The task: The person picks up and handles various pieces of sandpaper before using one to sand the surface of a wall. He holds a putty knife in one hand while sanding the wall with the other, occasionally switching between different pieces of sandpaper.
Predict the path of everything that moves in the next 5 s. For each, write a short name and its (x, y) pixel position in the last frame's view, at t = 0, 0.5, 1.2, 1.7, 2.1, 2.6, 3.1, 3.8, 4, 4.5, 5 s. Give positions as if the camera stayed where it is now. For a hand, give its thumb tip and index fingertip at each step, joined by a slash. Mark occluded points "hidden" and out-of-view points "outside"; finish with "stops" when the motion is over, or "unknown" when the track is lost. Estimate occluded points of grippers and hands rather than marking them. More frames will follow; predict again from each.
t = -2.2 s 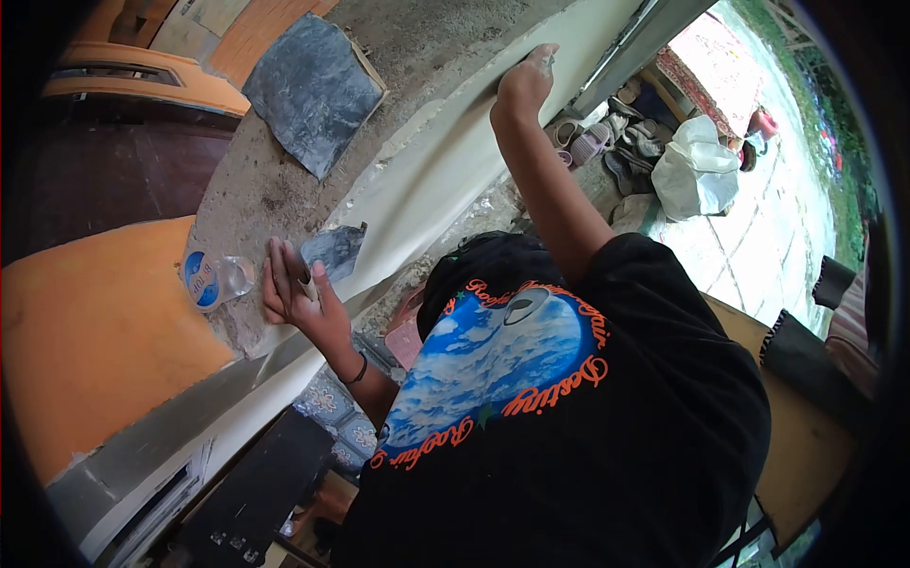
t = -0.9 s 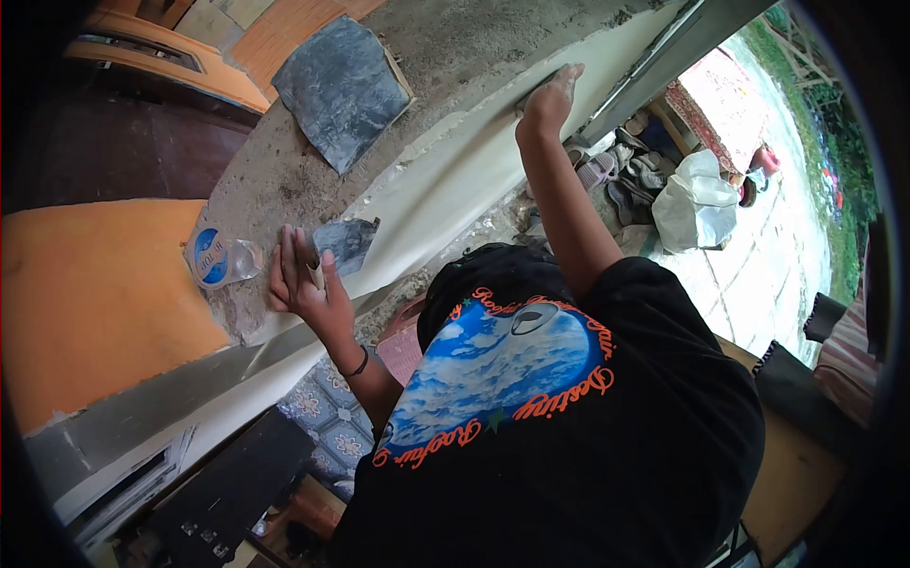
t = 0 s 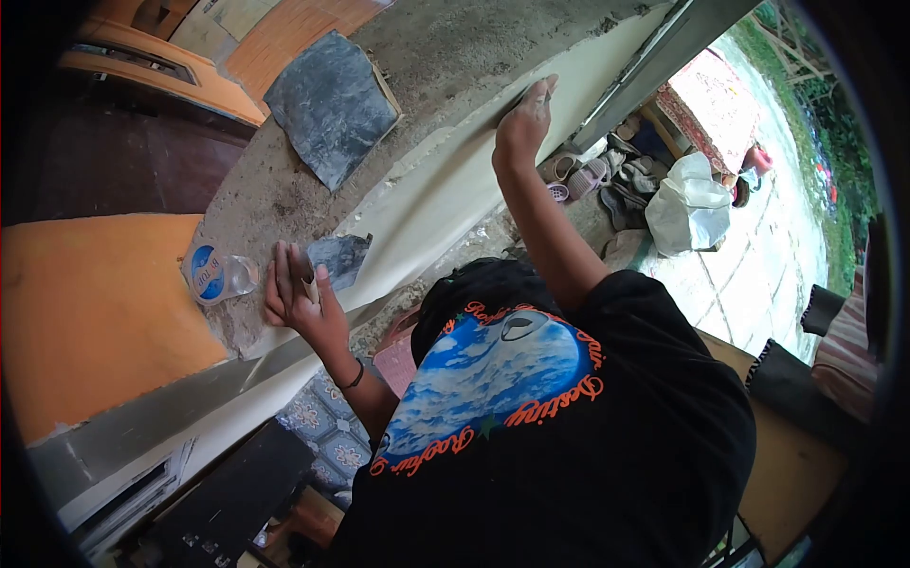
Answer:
blue-grey putty knife with wooden grip: (336, 260) (336, 259) (328, 247) (521, 71) (487, 88) (479, 94) (463, 98) (454, 102) (456, 103) (306, 301) (321, 300)
grey sandpaper sheet: (523, 98) (532, 112) (579, 90) (577, 95) (576, 108) (597, 70) (616, 67) (624, 47) (601, 76) (475, 192) (494, 180)
left hand: (324, 266)/(294, 246) (327, 265)/(296, 245) (325, 242)/(298, 219) (530, 55)/(473, 42) (490, 58)/(434, 61) (476, 57)/(429, 75) (463, 58)/(418, 86) (451, 68)/(411, 87) (461, 82)/(413, 102) (296, 303)/(285, 325) (319, 303)/(259, 289)
right hand: (541, 87)/(545, 83) (549, 100)/(547, 100) (587, 81)/(573, 87) (591, 84)/(572, 95) (590, 95)/(573, 103) (613, 67)/(593, 69) (625, 49)/(620, 51) (627, 38)/(621, 41) (609, 66)/(601, 66) (468, 192)/(465, 190) (485, 183)/(477, 185)

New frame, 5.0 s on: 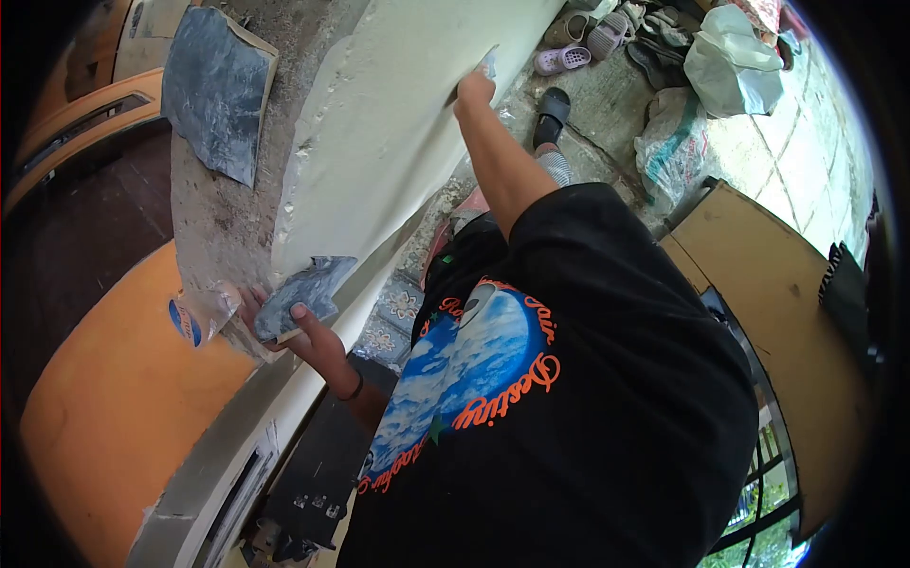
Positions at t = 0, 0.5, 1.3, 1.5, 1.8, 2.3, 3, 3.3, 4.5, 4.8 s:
blue-grey putty knife with wooden grip: (303, 295) (306, 297) (305, 293) (306, 293) (304, 291) (330, 355) (399, 188) (405, 164) (405, 179) (393, 178)
grey sandpaper sheet: (486, 65) (505, 42) (450, 93) (421, 117) (382, 97) hidden outside outside outside outside
left hand: (294, 308)/(240, 308) (309, 303)/(255, 292) (297, 307)/(260, 284) (297, 305)/(259, 282) (292, 306)/(256, 286) (336, 364)/(340, 357) (414, 157)/(409, 153) (428, 146)/(408, 166) (422, 155)/(408, 164) (411, 155)/(391, 172)
right hand: (475, 72)/(468, 76) (488, 54)/(484, 59) (458, 63)/(442, 75) (423, 96)/(421, 92) (401, 77)/(411, 42) unknown

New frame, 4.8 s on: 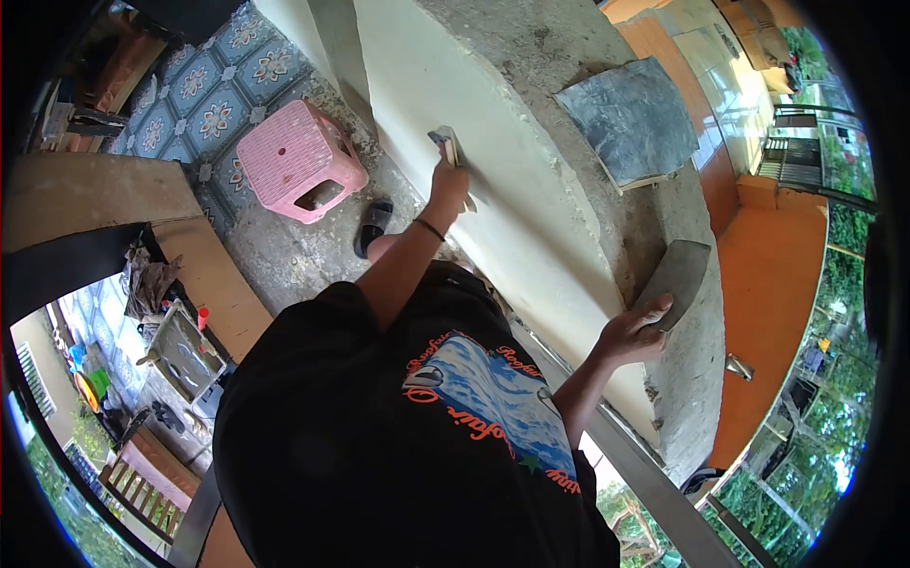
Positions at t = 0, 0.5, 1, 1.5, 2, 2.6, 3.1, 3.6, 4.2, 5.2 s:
blue-grey putty knife with wooden grip: (446, 146) (419, 109) (420, 91) (449, 122) (446, 93) (379, 15) (382, 13) (416, 47) (454, 123) (437, 96)
left hand: (460, 173)/(450, 145) (445, 143)/(450, 129) (441, 130)/(446, 114) (455, 141)/(459, 128) (457, 121)/(434, 74) (406, 51)/(387, 19) (412, 50)/(381, 16) (448, 92)/(412, 55) (460, 163)/(452, 114) (459, 140)/(433, 99)

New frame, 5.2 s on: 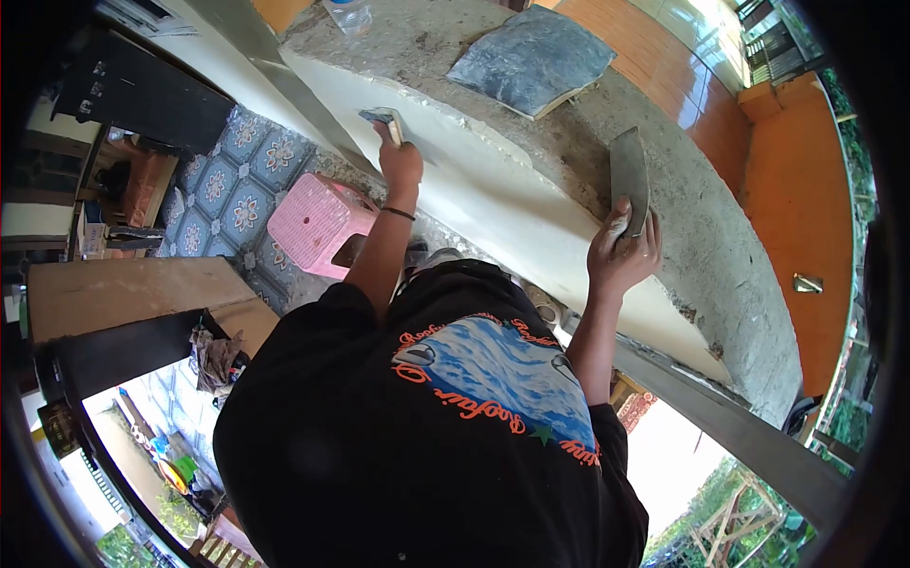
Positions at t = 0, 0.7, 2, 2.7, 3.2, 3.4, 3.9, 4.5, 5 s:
blue-grey putty knife with wooden grip: (385, 124) (454, 160) (355, 99) (328, 111) (381, 152) (393, 155) (352, 138) (434, 82) (430, 80)
grey sandpaper sheet: (628, 179) (629, 176) (637, 178) (666, 191) (669, 196) (668, 198) (612, 309) (478, 201) (509, 232)
left hand: (415, 150)/(385, 127) (466, 187)/(437, 151) (382, 118)/(369, 100) (348, 121)/(350, 113) (385, 152)/(393, 138) (398, 156)/(407, 145) (334, 154)/(358, 141) (430, 62)/(437, 36) (439, 60)/(434, 28)
right hand: (622, 202)/(627, 201) (621, 199)/(627, 198) (634, 195)/(634, 198) (657, 196)/(650, 231) (660, 204)/(646, 238) (662, 207)/(649, 236) (596, 332)/(600, 315) (498, 219)/(486, 206) (517, 237)/(511, 232)

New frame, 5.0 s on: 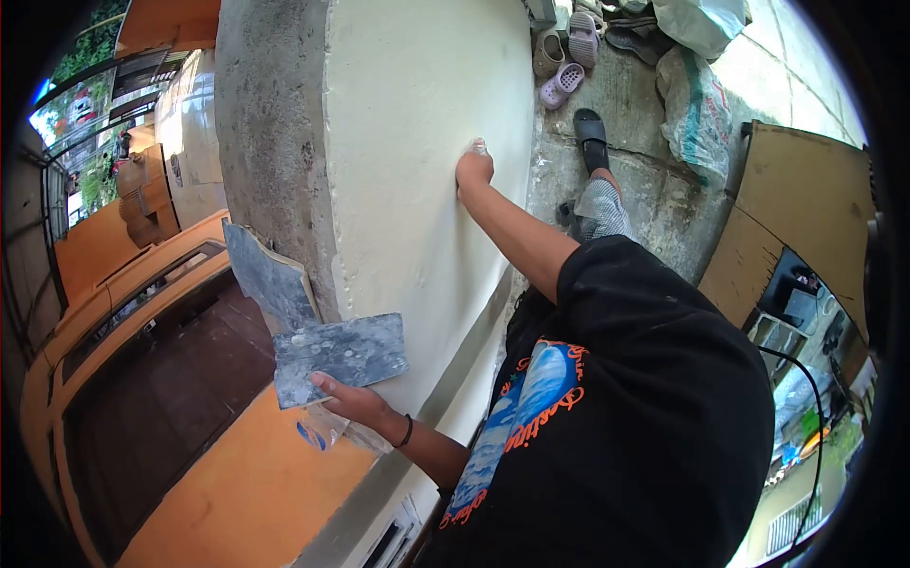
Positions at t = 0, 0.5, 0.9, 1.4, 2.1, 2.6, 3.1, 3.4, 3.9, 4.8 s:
blue-grey putty knife with wooden grip: (340, 358) (336, 367) (338, 369) (340, 368) (339, 367) (339, 363) (340, 365) (340, 368) (343, 381) hidden
grey sandpaper sheet: (471, 156) (473, 142) (472, 137) (447, 156) (479, 96) (471, 85) (461, 77) (469, 58) (488, 40) (509, 58)
left hand: (311, 376)/(300, 375) (309, 380)/(304, 373) (308, 380)/(308, 368) (308, 376)/(312, 365) (308, 382)/(312, 371) (308, 375)/(317, 367) (308, 378)/(318, 371) (310, 383)/(319, 370) (316, 388)/(312, 373) (313, 346)/(310, 350)
right hand: (469, 147)/(471, 152) (472, 140)/(468, 147) (472, 132)/(470, 138) (451, 132)/(459, 124) (473, 91)/(472, 94) (469, 76)/(466, 83) (457, 73)/(464, 69) (468, 51)/(470, 53) (486, 32)/(474, 41) (510, 47)/(501, 60)

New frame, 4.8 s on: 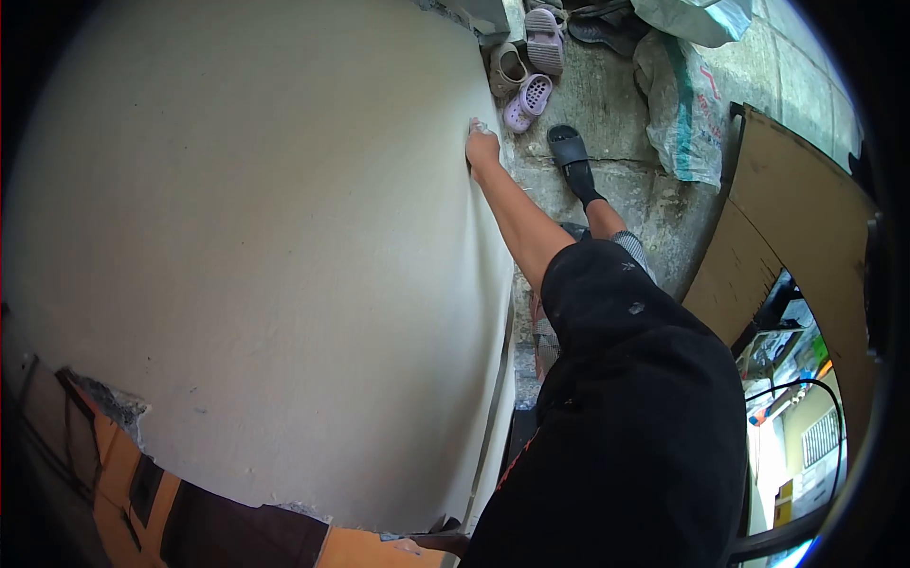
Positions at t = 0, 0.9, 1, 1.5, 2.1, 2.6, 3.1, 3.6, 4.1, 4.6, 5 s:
blue-grey putty knife with wooden grip: hidden (422, 518) (420, 519) (419, 522) (466, 519) (479, 520) (511, 501) (513, 468) (549, 451) (391, 528) (368, 488)
grey sandpaper sheet: (473, 133) (330, 223) (349, 445) (399, 532) (412, 551) (533, 345) (505, 486) (498, 465) (441, 375) (349, 207) (307, 136)
left hand: (398, 527)/(388, 513) (404, 540)/(406, 518) (404, 542)/(407, 518) (417, 538)/(419, 522) (469, 525)/(467, 518) (485, 524)/(477, 519) (494, 516)/(477, 492) (491, 478)/(512, 471) (515, 470)/(530, 461) (354, 567)/(327, 533) (321, 524)/(307, 506)
right hand: (473, 122)/(463, 136) (327, 280)/(322, 197) (357, 473)/(328, 411) (392, 544)/(373, 530) (415, 535)/(389, 543) (518, 358)/(523, 324) (495, 492)/(496, 480) (479, 484)/(486, 449) (530, 409)/(527, 404) (339, 217)/(355, 214) (272, 129)/(289, 87)

